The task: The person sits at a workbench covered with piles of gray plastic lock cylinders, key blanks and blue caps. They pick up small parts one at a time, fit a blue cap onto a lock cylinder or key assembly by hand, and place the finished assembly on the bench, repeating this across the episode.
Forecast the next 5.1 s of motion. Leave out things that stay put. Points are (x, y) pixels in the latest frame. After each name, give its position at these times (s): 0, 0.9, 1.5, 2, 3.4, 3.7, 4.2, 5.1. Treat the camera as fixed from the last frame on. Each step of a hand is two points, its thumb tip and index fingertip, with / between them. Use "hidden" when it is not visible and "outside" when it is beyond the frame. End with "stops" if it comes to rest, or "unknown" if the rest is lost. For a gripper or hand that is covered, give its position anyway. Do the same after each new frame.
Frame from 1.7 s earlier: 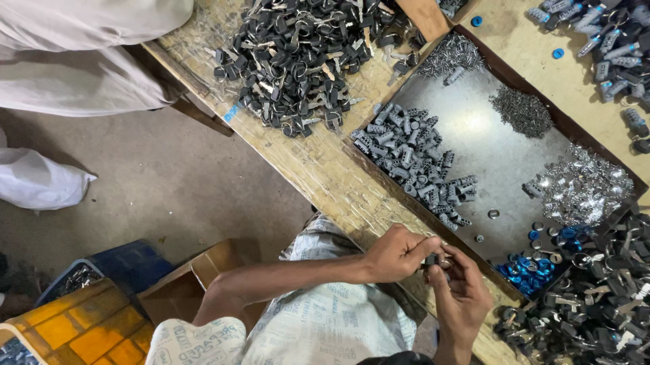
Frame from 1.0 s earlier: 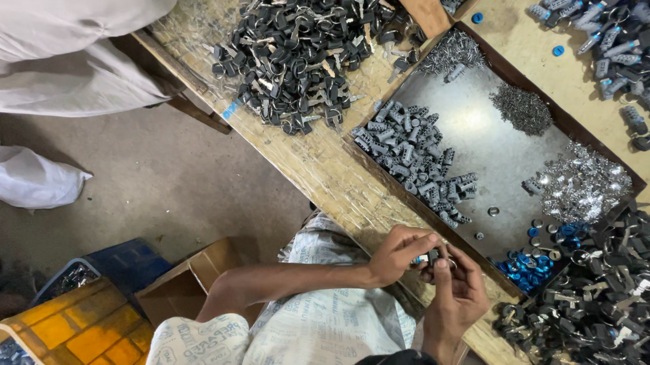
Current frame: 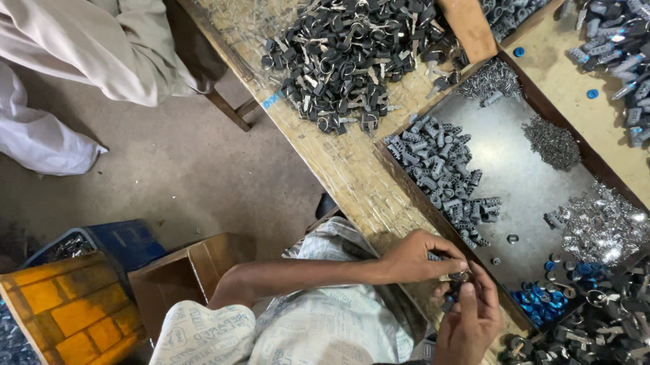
black key bunch with blue-capped lock cylinders: (455, 278) (465, 307) (513, 286) hidden hidden hidden hidden hidden
left hand: (461, 267)/(465, 265) (435, 228)/(435, 238) (406, 216)/(415, 233) (406, 237)/(412, 245) (437, 261)/(435, 262) (453, 261)/(452, 260) (455, 262)/(460, 264) (440, 269)/(443, 270)
right hand: (465, 284)/(471, 264) (466, 296)/(475, 289) (538, 270)/(533, 254) (576, 232)/(582, 232) (578, 219)/(582, 220) (583, 225)/(590, 223) (474, 277)/(475, 274) (545, 183)/(549, 172)

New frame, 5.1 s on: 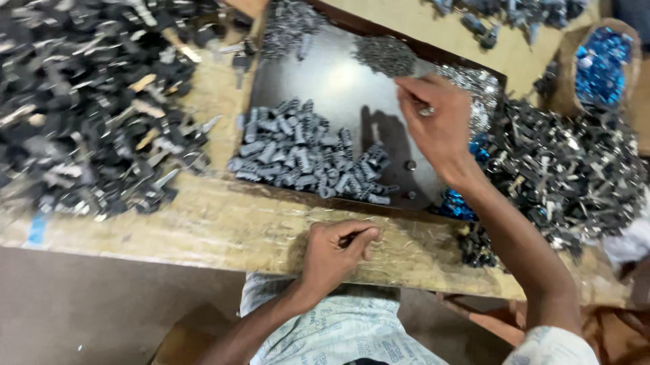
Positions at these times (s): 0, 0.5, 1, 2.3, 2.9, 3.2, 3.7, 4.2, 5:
small silver metal shutter piece: hidden hidden hidden (392, 245) (393, 232) (382, 219) (352, 221) (359, 226) (339, 227)
left hand: (377, 235)/(380, 233) (378, 243)/(379, 244) (367, 235)/(366, 237) (385, 246)/(385, 244) (384, 235)/(385, 232) (376, 223)/(376, 218) (353, 224)/(353, 229) (359, 229)/(358, 231) (336, 229)/(341, 235)
right hand: (402, 95)/(399, 83) (352, 60)/(353, 52) (388, 98)/(386, 102) (397, 249)/(402, 245) (397, 230)/(397, 226) (407, 204)/(408, 199) (330, 32)/(323, 18) (344, 55)/(327, 50) (374, 220)/(389, 216)

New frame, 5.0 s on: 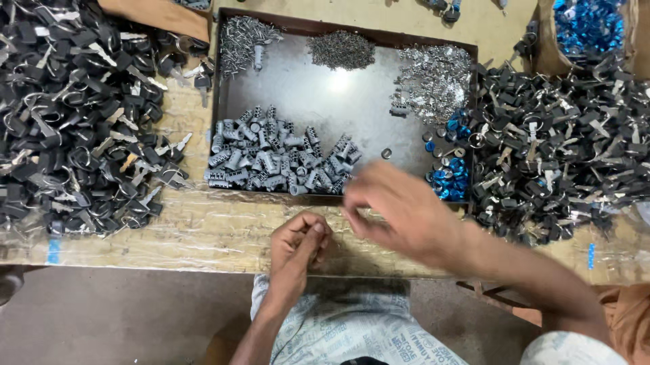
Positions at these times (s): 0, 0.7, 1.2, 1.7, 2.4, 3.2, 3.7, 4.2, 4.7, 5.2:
gray lock cylinder: (399, 111) (399, 111) (399, 111) (399, 111) hidden hidden hidden (389, 230) (387, 245) (379, 243)
small silver metal shutter piece: (325, 224) (371, 229) (371, 224) (363, 246) (346, 237) (344, 236) (339, 238) (375, 232) (377, 240) (371, 240)
left hand: (322, 226)/(328, 232) (366, 230)/(374, 232) (361, 224)/(372, 225) (354, 244)/(361, 243) (343, 244)/(348, 239) (338, 244)/(343, 242) (335, 239)/(341, 244) (364, 226)/(377, 235) (373, 242)/(373, 248) (366, 240)/(362, 246)
right hand: (339, 210)/(347, 204) (378, 232)/(384, 231) (371, 227)/(379, 225) (364, 242)/(372, 241) (345, 252)/(349, 228) (343, 257)/(349, 236) (403, 119)/(401, 104) (399, 238)/(404, 227) (387, 255)/(394, 238) (377, 255)/(386, 239)

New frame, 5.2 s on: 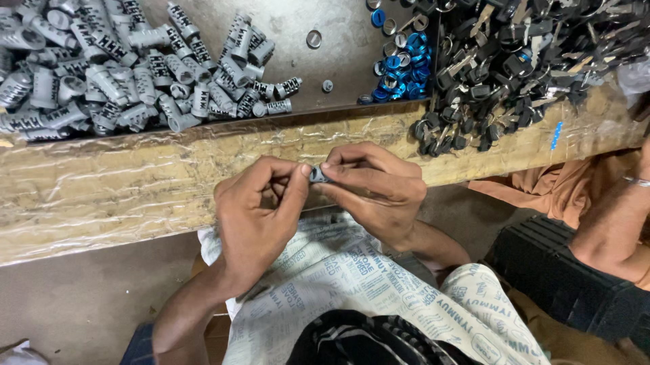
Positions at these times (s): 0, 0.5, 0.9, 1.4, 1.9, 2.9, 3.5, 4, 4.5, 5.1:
gray lock cylinder: (317, 174) (300, 173) (297, 173) (274, 166) (276, 165) (308, 198) (278, 169) (272, 166) (271, 164) (277, 164)
blue metal cap: (314, 39) (314, 39) (314, 39) (319, 41) (318, 43) (315, 196) (280, 167) (274, 164) (272, 162) (279, 162)
black key bunch with blue-capped lock cylinder: hidden hidden hidden hidden hidden hidden (498, 70) (496, 110) (498, 107) (476, 102)
small silver metal shutter piece: (310, 168) (295, 171) hidden hidden hidden hidden hidden hidden hidden hidden
left hand: (303, 170)/(300, 176) (287, 171)/(284, 174) (308, 184)/(291, 168) (274, 168)/(271, 162) (279, 169)/(272, 162) (308, 196)/(318, 190) (276, 164)/(278, 162) (269, 164)/(272, 160) (266, 160)/(269, 156) (271, 162)/(275, 153)
right hand: (320, 185)/(328, 165) (306, 181)/(311, 162) (302, 186)/(308, 165) (330, 45)/(319, 28) (335, 65)/(326, 32) (321, 207)/(325, 199) (477, 91)/(489, 83) (505, 125)/(517, 111) (525, 107)/(541, 77) (514, 101)/(502, 84)

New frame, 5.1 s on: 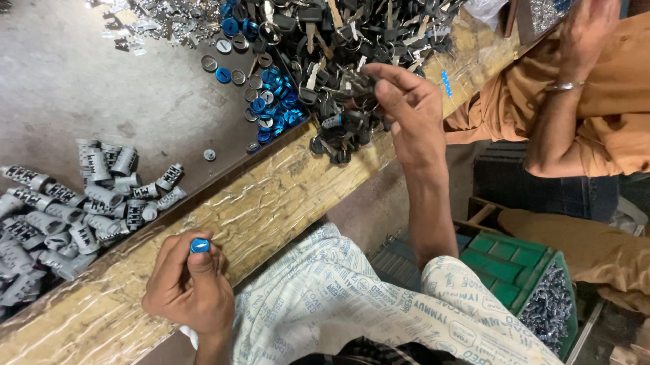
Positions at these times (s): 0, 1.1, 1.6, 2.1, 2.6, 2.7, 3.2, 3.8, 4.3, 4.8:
gray lock cylinder: (200, 247) (181, 269) (201, 271) (182, 303) (175, 236) stops
blue metal cap: (200, 245) (186, 263) (203, 266) (183, 300) (186, 233) stops
black key bunch with blue-capped lock cylinder: (353, 99) (235, 242) (239, 226) (236, 259) (226, 229) stops
small silver metal shutter piece: hidden hidden hidden hidden hidden hidden hidden (195, 286) (137, 281) (164, 256)
left hand: (198, 244)/(202, 231) (200, 257)/(200, 244) (209, 260)/(210, 247) (168, 295)/(204, 266) (193, 237)/(170, 223) (187, 237)/(167, 225) (171, 248)/(171, 237) (200, 286)/(204, 265) (130, 289)/(137, 278) (159, 264)/(167, 260)
right hand: (381, 85)/(368, 73) (220, 245)/(220, 240) (215, 254)/(211, 244) (261, 261)/(222, 229) (271, 125)/(267, 114) (226, 96)/(224, 84) (174, 65)/(170, 50) (211, 286)/(199, 285) outside outside

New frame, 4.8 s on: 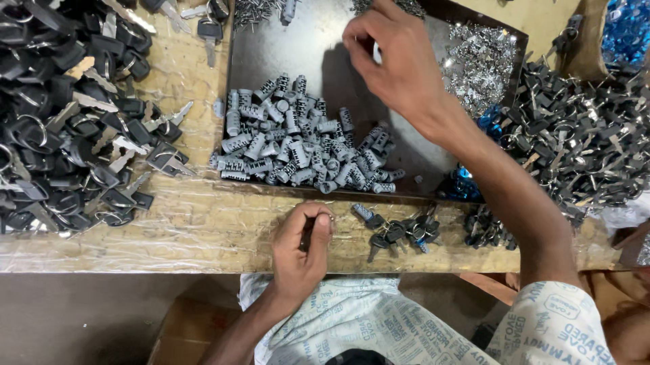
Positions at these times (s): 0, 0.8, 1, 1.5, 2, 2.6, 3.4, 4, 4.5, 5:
gray lock cylinder: (288, 10) (288, 10) (288, 10) (288, 10) (288, 10) (288, 10) hidden hidden (340, 57) (388, 242)
small silver metal shutter piece: (330, 216) (384, 246) (380, 242) (347, 207) (355, 220) (342, 212) (385, 243) (347, 217) (334, 218) (368, 231)
left hand: (325, 218)/(328, 220) (379, 244)/(380, 247) (379, 246)/(377, 245) (347, 215)/(348, 218) (352, 222)/(350, 222) (341, 215)/(345, 220) (369, 239)/(376, 239) (341, 219)/(349, 217) (329, 216)/(335, 222) (362, 233)/(367, 242)
right hand: (349, 46)/(353, 45) (397, 244)/(388, 243) (388, 244)/(380, 240) (379, 89)/(377, 83) (342, 35)/(331, 29) (391, 202)/(397, 196) (389, 248)/(400, 251) (374, 203)/(372, 202) (341, 60)/(343, 48) (386, 241)/(384, 228)

